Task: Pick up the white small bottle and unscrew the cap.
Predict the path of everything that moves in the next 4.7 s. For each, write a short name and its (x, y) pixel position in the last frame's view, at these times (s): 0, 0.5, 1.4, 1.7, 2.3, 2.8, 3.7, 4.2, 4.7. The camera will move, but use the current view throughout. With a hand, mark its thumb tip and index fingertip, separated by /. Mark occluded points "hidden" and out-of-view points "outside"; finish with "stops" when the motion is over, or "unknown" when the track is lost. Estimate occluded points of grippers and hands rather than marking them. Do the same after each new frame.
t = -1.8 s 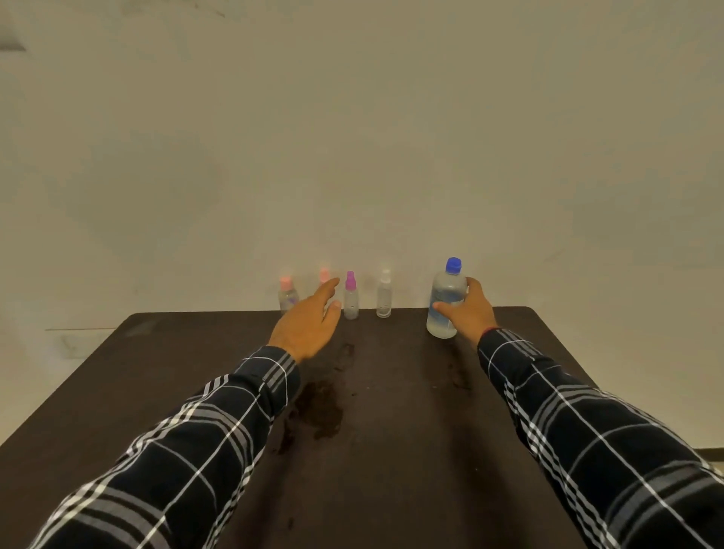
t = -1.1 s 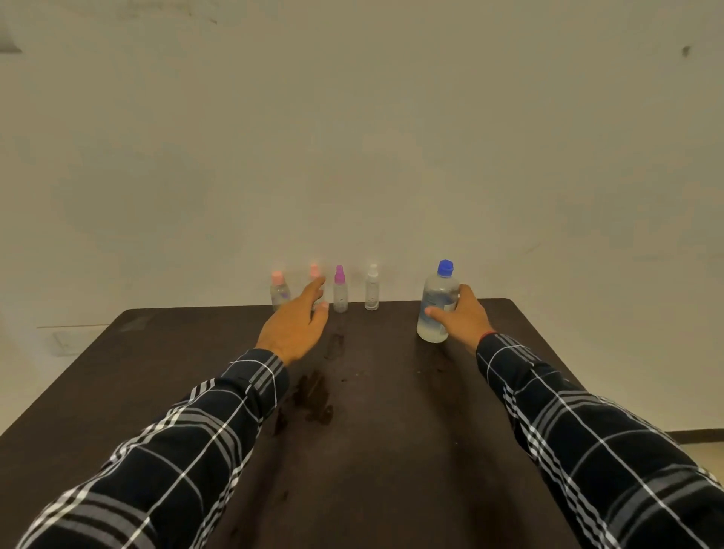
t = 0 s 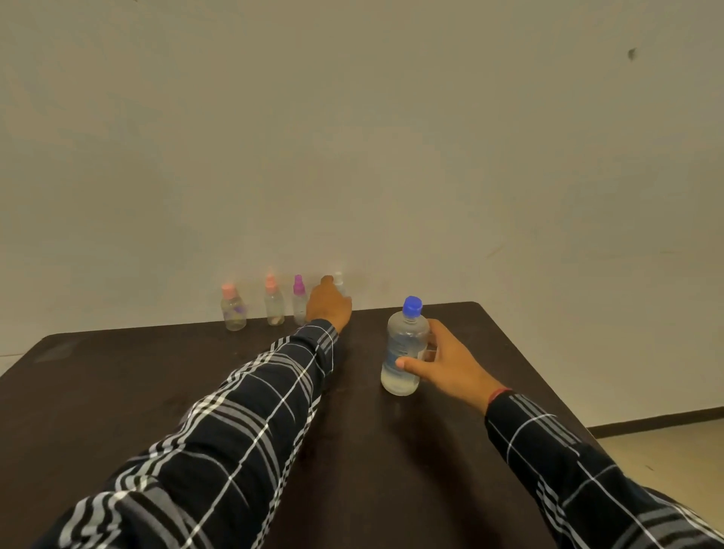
large clear bottle with blue label: (405, 352) (394, 358) (392, 378) (393, 378) (393, 388) stops
blue bottle cap: (412, 306) (400, 310) (397, 321) stops
small clear spray bottle: (342, 294) (341, 305) (295, 416) (284, 420) (288, 420) (290, 423) (293, 416) stops
white spray cap with dip tube: (338, 278) (340, 284) (297, 371) (286, 376) (290, 374) (288, 378) (294, 370) stops
left hand: (345, 297)/(333, 283) (343, 301)/(333, 302) (303, 393)/(298, 369) (294, 401)/(289, 377) (297, 404)/(290, 379) (299, 408)/(287, 388) (300, 401)/(292, 380) stops
right hand: (396, 360)/(407, 324) (385, 366)/(395, 330) (381, 387)/(395, 344) (382, 387)/(396, 346) (392, 393)/(412, 404) (286, 385)/(296, 368) (283, 385)/(302, 372) (286, 376)/(297, 364) (289, 380)/(293, 365)

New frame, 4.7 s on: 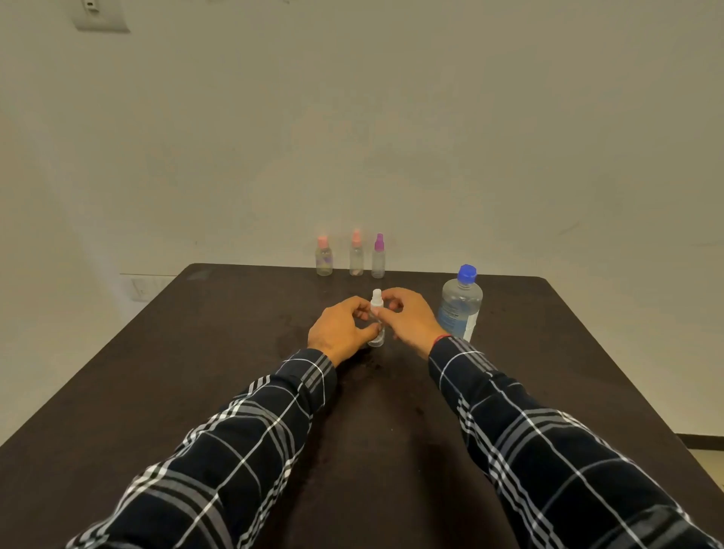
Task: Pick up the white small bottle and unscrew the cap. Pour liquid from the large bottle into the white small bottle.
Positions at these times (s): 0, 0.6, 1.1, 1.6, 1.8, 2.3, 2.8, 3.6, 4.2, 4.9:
blue bottle cap: (466, 273) (466, 273) (466, 273) (466, 273) (466, 273) (466, 273) (466, 273) (471, 272) (442, 284) (426, 348)
small clear spray bottle: (377, 328) (376, 328) (374, 330) (374, 328) (375, 327) (377, 326) (379, 326) (398, 323) stops
white spray cap with dip tube: (377, 299) (377, 299) (378, 299) (381, 285) (388, 263) (396, 324) (399, 338) stops
left hand: (380, 325)/(374, 310) (382, 326)/(373, 310) (380, 328)/(373, 312) (381, 326)/(373, 312) (381, 324)/(372, 311) (382, 324)/(372, 311) (383, 332)/(373, 314) (466, 280)/(467, 258) (449, 292)/(437, 275) (414, 332)/(415, 319)
right hand: (372, 308)/(375, 297) (375, 306)/(373, 291) (371, 313)/(377, 294) (378, 290)/(377, 287) (385, 268)/(384, 262) (395, 323)/(408, 326) (419, 309)/(420, 323) (454, 313)/(469, 295) stops

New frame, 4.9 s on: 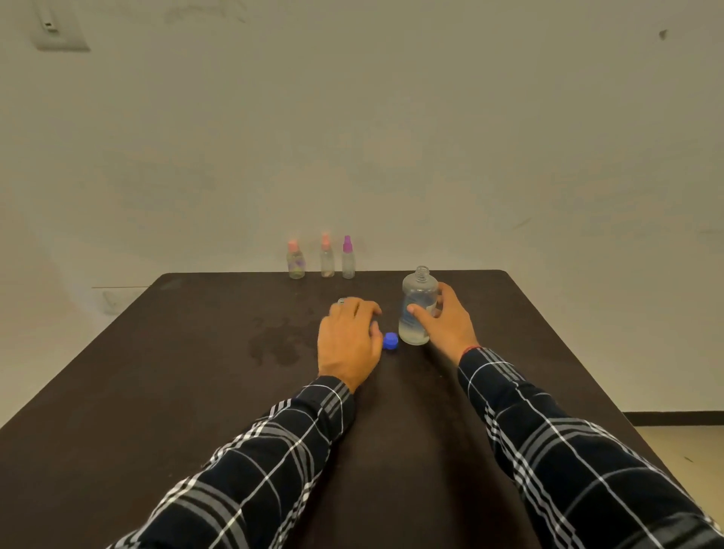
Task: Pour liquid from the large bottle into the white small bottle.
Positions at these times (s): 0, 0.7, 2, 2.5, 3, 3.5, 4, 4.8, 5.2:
large clear bottle with blue label: (417, 309) (411, 302) (397, 297) stops
left hand: (376, 324)/(376, 312) (354, 315)/(344, 295) (359, 315)/(351, 290) (357, 316)/(351, 292) (356, 316)/(350, 293) (358, 318)/(351, 295) (357, 320)/(350, 295) (354, 317)/(353, 282) (353, 319)/(352, 283)
right hand: (410, 308)/(429, 285) (393, 305)/(418, 279) (383, 319)/(387, 277) (382, 321)/(385, 278) (383, 320)/(386, 277) (390, 316)/(387, 275) stops

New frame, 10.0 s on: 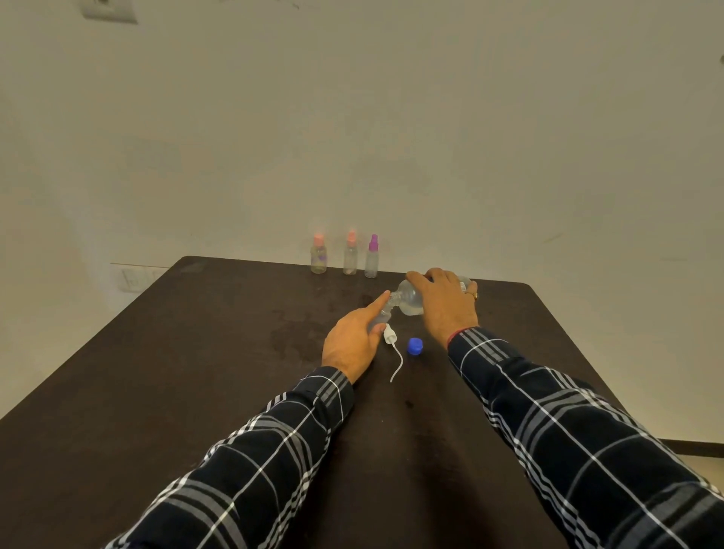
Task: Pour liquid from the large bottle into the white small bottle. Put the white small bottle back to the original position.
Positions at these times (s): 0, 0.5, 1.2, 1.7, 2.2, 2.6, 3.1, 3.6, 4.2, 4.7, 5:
large clear bottle with blue label: (429, 295) (429, 296) (426, 297) (418, 301) (425, 299) (434, 302) (443, 305) (450, 296) stops
small clear spray bottle: (379, 319) (380, 319) (379, 316) (374, 311) (367, 311) (364, 314) stops
white spray cap with dip tube: (389, 335) (389, 335) (389, 335) (389, 335) (389, 335) (389, 335) (389, 335) (389, 335) (394, 297) (405, 251) (400, 255)
left hand: (382, 321)/(383, 286) (381, 322)/(382, 285) (380, 318)/(378, 283) (377, 314)/(372, 280) (372, 317)/(363, 291) (370, 318)/(359, 296) (368, 322)/(359, 301) stops
right hand: (420, 311)/(412, 275) (420, 312)/(412, 275) (415, 319)/(411, 277) (402, 323)/(409, 277) (407, 319)/(425, 278) (414, 308)/(435, 278) (420, 310)/(456, 287) (389, 314)/(394, 312) (391, 302)/(393, 293) (403, 253)/(402, 243) (398, 260)/(401, 246)

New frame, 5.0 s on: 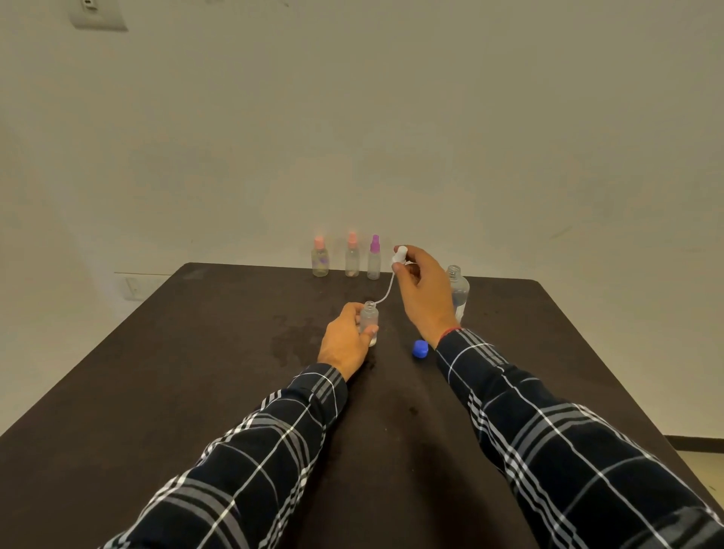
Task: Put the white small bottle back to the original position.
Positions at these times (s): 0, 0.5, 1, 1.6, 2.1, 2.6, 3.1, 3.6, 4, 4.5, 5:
white spray cap with dip tube: (399, 257) (386, 261) (377, 287) (370, 299) stops
right hand: (398, 262)/(401, 247) (385, 266)/(384, 251) (376, 293)/(374, 276) (372, 306)/(364, 294) (367, 305)/(370, 298) (372, 297)/(360, 285) (367, 300)/(370, 296) (368, 308)/(368, 296) (366, 306)/(378, 308) (378, 300)/(367, 287) (372, 303)/(368, 297)

